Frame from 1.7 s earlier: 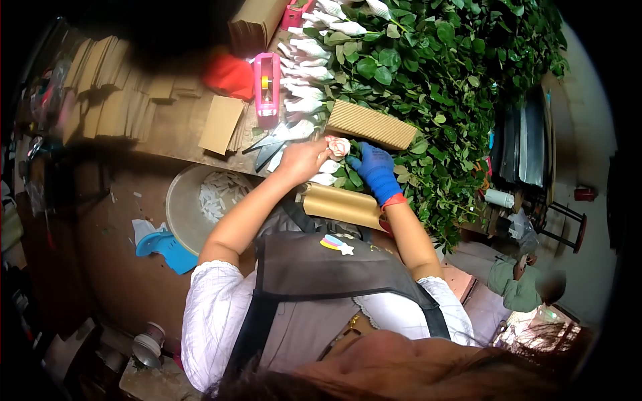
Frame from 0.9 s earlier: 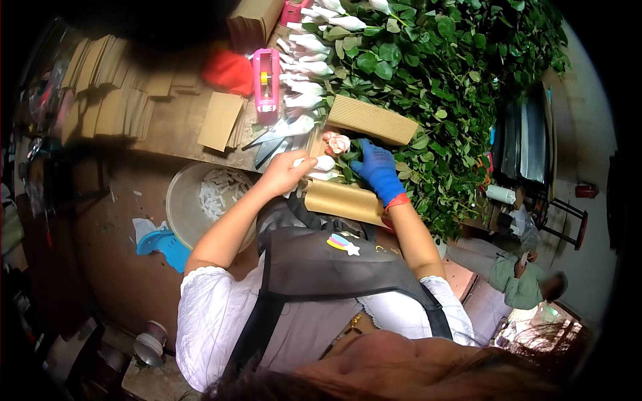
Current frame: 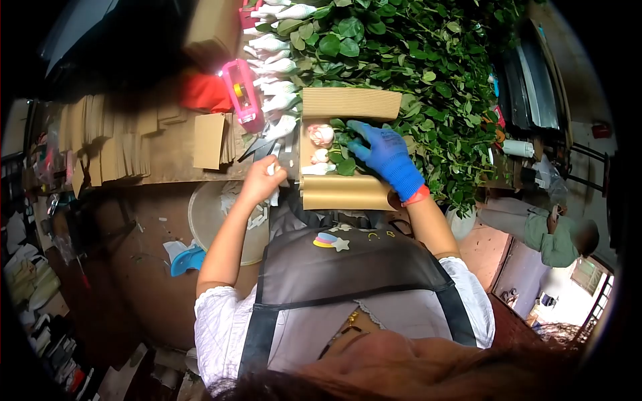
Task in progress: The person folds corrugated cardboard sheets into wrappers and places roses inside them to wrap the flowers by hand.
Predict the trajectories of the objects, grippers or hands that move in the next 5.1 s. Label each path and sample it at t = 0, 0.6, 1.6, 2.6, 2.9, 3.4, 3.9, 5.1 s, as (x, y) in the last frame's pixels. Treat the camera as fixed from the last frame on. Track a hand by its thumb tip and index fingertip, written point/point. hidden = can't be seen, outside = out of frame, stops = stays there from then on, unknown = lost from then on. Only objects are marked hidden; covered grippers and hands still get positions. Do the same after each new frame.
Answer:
open pink rose: (321, 134) (321, 134) (321, 134) (316, 135) (317, 126) (320, 128) (319, 129) (444, 243)
pale pink rose: (321, 156) (321, 156) (320, 156) (317, 155) (317, 145) (317, 145) (318, 143) (319, 137)
white mesh bud sleeve: (316, 168) (290, 167) hidden hidden hidden hidden hidden hidden
left hand: (287, 167)/(278, 172) (283, 169)/(281, 176) (320, 174)/(315, 141) (323, 160)/(313, 135) (325, 150)/(316, 140) (324, 149)/(312, 139) (323, 138)/(317, 126) (321, 136)/(316, 132)
right hand: (346, 150)/(349, 130) (340, 169)/(346, 165) (333, 160)/(342, 156) (329, 149)/(338, 144) (333, 146)/(336, 134) (335, 137)/(338, 132) (337, 142)/(340, 133) (479, 213)/(487, 202)

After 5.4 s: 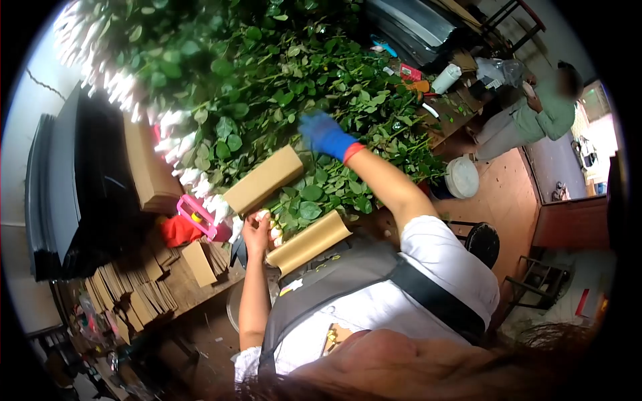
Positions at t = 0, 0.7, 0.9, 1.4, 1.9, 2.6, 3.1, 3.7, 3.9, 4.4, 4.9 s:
long-stemmed pink rosebud: hidden hidden hidden hidden (290, 70) (277, 69) (312, 140) (439, 170) (393, 160) (302, 185) (305, 195)
white mesh bud sleeve: hidden hidden hidden hidden hidden (188, 94) (204, 239) (396, 302) (386, 307) stops
rose with white mesh sleeve: hidden (256, 92) (260, 86) (256, 90) (279, 97) stops
right hand: (306, 136)/(303, 129) (333, 97)/(331, 88) (338, 88)/(334, 79) (352, 76)/(349, 72) (381, 47)/(371, 41) (309, 55)/(301, 47) (352, 69)/(340, 56) (411, 127)/(408, 106) (389, 122)/(381, 104) (335, 159)/(328, 147) (276, 214)/(263, 205)

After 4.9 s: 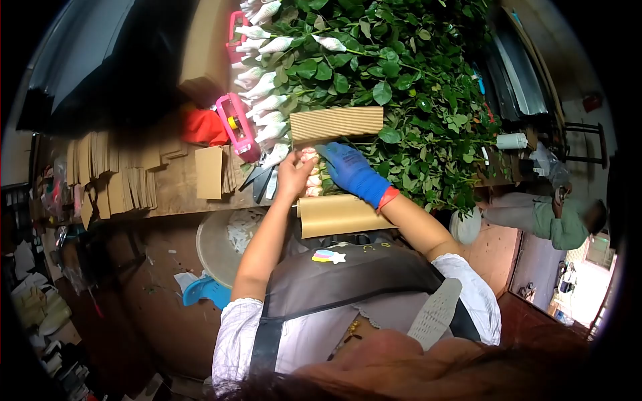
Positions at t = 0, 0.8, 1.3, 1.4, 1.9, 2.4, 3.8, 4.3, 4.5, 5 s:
corrugated cardboard wrapper: (342, 173) (343, 169) (338, 164) (338, 163) (338, 163) (339, 154) (338, 158) stops
white mesh bud sleeve: (436, 313) (436, 313) (303, 157) (311, 147) (311, 147) (311, 147) hidden hidden hidden hidden
small cardboard card: (209, 172) (209, 172) (209, 172) (209, 172) (209, 172) (209, 175) (320, 167) stops
rose with white mesh sleeve: (386, 57) (386, 57) (386, 57) (386, 57) (386, 57) (386, 57) (386, 57) (386, 57) (386, 57) (365, 93)
left hand: (315, 159)/(309, 156) (311, 160)/(306, 155) (305, 177)/(302, 173) (324, 183)/(328, 166) (328, 189)/(332, 156) (332, 180)/(337, 152) (316, 181)/(320, 177) (321, 179)/(326, 175) stops
right hand: (329, 164)/(320, 148) (396, 213)/(385, 198) (341, 179)/(346, 158) (340, 179)/(345, 158) (316, 182)/(317, 175) (214, 173)/(210, 171) (341, 168)/(349, 167) (408, 162)/(413, 157) (421, 112)/(424, 103) (410, 111)/(401, 103)

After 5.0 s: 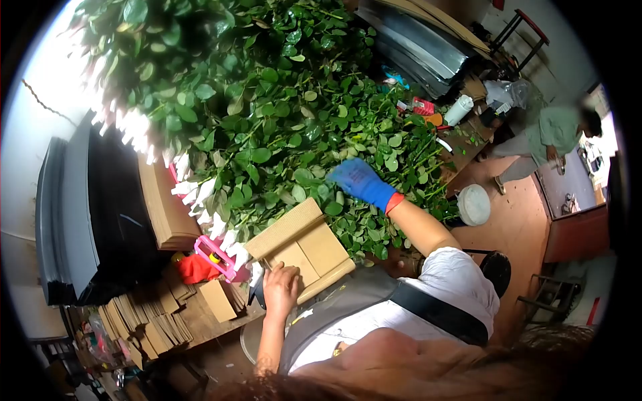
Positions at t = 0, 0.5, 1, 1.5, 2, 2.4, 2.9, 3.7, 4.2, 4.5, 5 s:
rose with white mesh sleeve: (293, 185) (276, 191) hidden hidden hidden hidden hidden hidden hidden hidden hidden
leafy rose with white sleeve: hidden (247, 162) (231, 133) (274, 179) hidden hidden hidden hidden hidden hidden hidden
bunch of sleeved roses: hidden hidden hidden hidden (273, 160) (247, 122) (257, 170) hidden hidden hidden hidden
bunch of sleeved roses: hidden hidden hidden hidden hidden hidden hidden (252, 134) (221, 109) (258, 149) (281, 162)
right hand: (337, 176)/(326, 174) (281, 156)/(270, 140) (273, 97)/(267, 96) (288, 148)/(276, 128) (306, 159)/(297, 157) (303, 96)/(284, 88) (288, 137)/(278, 120) (281, 126)/(268, 121) (279, 75)/(252, 66) (303, 132)/(288, 110) (320, 154)/(315, 137)

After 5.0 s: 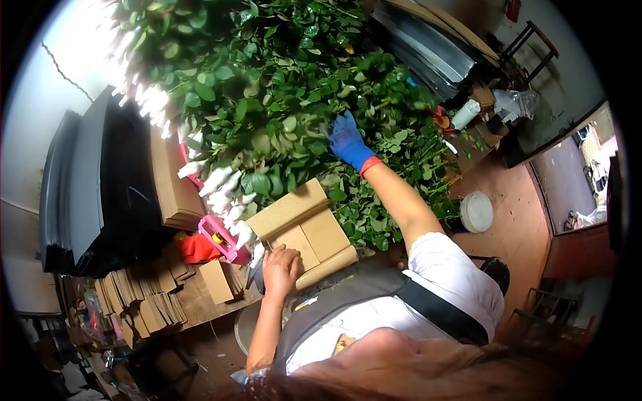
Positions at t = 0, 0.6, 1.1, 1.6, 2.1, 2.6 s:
bunch of sleeved roses: (291, 148) (301, 167) (292, 170) hidden hidden hidden
long rose with white sleeve: hidden hidden (297, 155) (292, 132) (276, 126) (373, 121)
right hand: (328, 142)/(325, 127) (333, 156)/(336, 149) (341, 149)/(338, 135) (343, 117)/(338, 109) (339, 114)/(329, 103) (435, 117)/(427, 107)

